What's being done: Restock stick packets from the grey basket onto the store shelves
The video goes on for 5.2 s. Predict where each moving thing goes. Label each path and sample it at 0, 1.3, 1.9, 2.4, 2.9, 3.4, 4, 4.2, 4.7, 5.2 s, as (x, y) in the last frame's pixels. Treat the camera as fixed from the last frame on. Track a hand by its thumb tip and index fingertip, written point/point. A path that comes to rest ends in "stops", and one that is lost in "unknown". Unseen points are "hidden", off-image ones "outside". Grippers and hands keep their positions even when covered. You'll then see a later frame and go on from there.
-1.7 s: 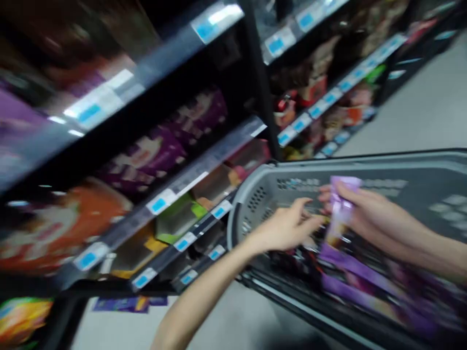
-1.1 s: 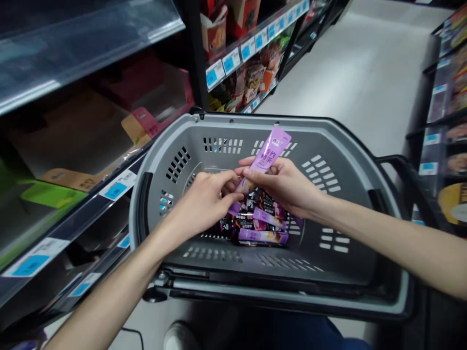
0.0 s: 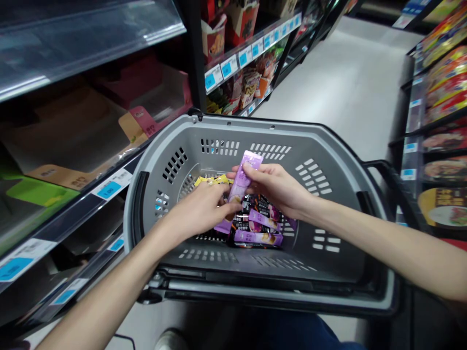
purple milk tea stick packet: (239, 189) (241, 172) (244, 164) (242, 160) (238, 158) (241, 159) (240, 158) (238, 157) (236, 144) (241, 144)
left hand: (239, 204)/(233, 207) (239, 194)/(231, 194) (240, 191)/(235, 189) (233, 180)/(237, 177) (230, 179)/(235, 174) (232, 183)/(236, 175) (232, 180)/(233, 171) (231, 180)/(230, 171) (232, 170)/(225, 164) (234, 173)/(226, 173)
right hand: (243, 163)/(233, 171) (239, 186)/(236, 169) (238, 188)/(239, 180) (239, 185)/(239, 170) (237, 189)/(237, 175) (237, 193)/(240, 179) (235, 192)/(236, 178) (236, 194)/(235, 178) (238, 189)/(226, 174) (236, 189)/(226, 177)

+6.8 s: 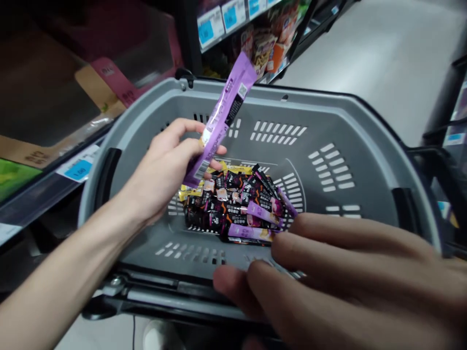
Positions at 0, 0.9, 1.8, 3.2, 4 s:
purple milk tea stick packet: (221, 120) (241, 156) (245, 158) (246, 157) (247, 139)
left hand: (210, 144)/(214, 135) (215, 161)/(231, 158) (214, 161)/(230, 160) (214, 162)/(230, 161) (221, 163)/(227, 151)
right hand: (229, 297)/(250, 316) (216, 170)/(223, 198) (233, 168)/(220, 184) (236, 166)/(223, 185) (223, 162)/(225, 180)

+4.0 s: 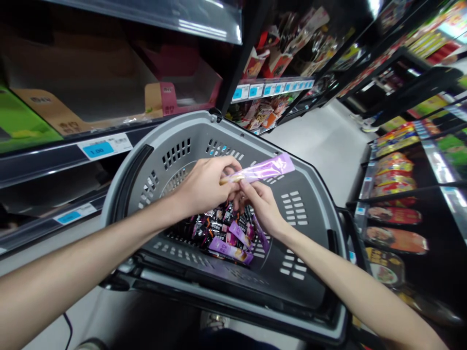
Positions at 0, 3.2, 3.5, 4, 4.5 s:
left hand: (237, 182)/(241, 176) (190, 190)/(192, 190) (195, 187)/(194, 187) stops
right hand: (240, 182)/(234, 195) (232, 180)/(244, 190) (227, 234)/(228, 228) (253, 241)/(252, 231) (256, 219)/(259, 216)

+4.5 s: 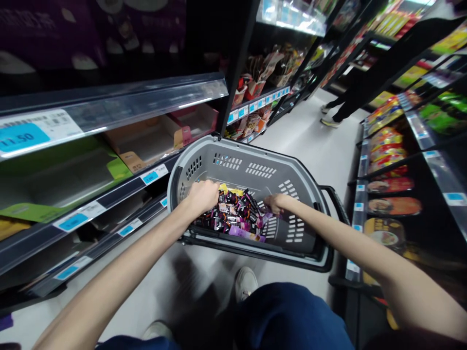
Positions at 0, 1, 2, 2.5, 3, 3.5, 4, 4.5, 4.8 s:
purple milk tea stick packet: hidden (232, 194) (221, 170) (219, 175) (223, 173) (222, 173) (230, 184) (245, 175) (238, 165)
purple milk tea stick packet: hidden (247, 162) (239, 171) (238, 175) (239, 174) (242, 177) (255, 177) (266, 173) (261, 176)
left hand: (217, 190)/(216, 191) (232, 198)/(236, 188) (233, 178)/(216, 171) (224, 169)/(216, 171) (224, 175)/(219, 168) (224, 174)/(220, 170) (240, 182)/(237, 182) (232, 183)/(234, 181) (214, 161)/(216, 162)
right hand: (265, 207)/(266, 205) (250, 173)/(246, 164) (235, 179)/(243, 172) (236, 174)/(234, 174) (236, 174)/(233, 174) (237, 173)/(237, 175) (236, 177)/(238, 176) (248, 164)/(255, 172) (245, 168)/(255, 179)

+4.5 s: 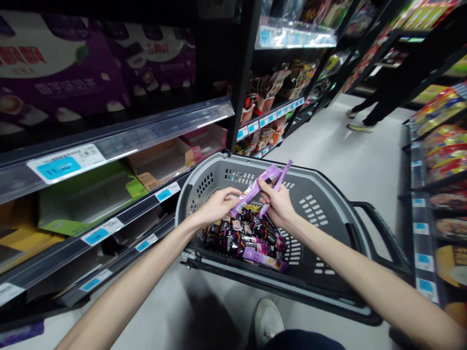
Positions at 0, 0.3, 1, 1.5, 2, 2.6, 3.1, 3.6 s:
purple milk tea stick packet: (255, 191) (247, 181) (246, 180) (239, 199) (228, 200) stops
purple milk tea stick packet: (277, 189) (271, 193) (272, 192) (264, 195) (248, 191) stops
left hand: (242, 200)/(244, 197) (222, 177)/(224, 178) (220, 178)/(226, 179) (243, 199)/(235, 196) (247, 209)/(243, 197) (243, 216)/(239, 201) (243, 215)/(239, 200) (248, 209)/(245, 201)
right hand: (257, 180)/(266, 188) (253, 184)/(267, 195) (253, 184)/(267, 195) (244, 193)/(254, 192) (247, 188)/(244, 192) (253, 182)/(248, 186) (254, 182)/(250, 184) (255, 185)/(252, 178)

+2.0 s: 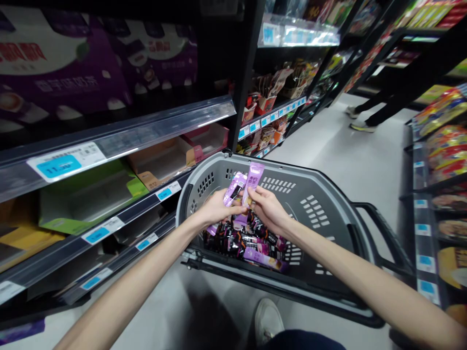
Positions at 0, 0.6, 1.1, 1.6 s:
right hand: (248, 188)/(245, 191) (255, 182)/(249, 186) (255, 182)/(252, 184) (257, 185)/(254, 178)

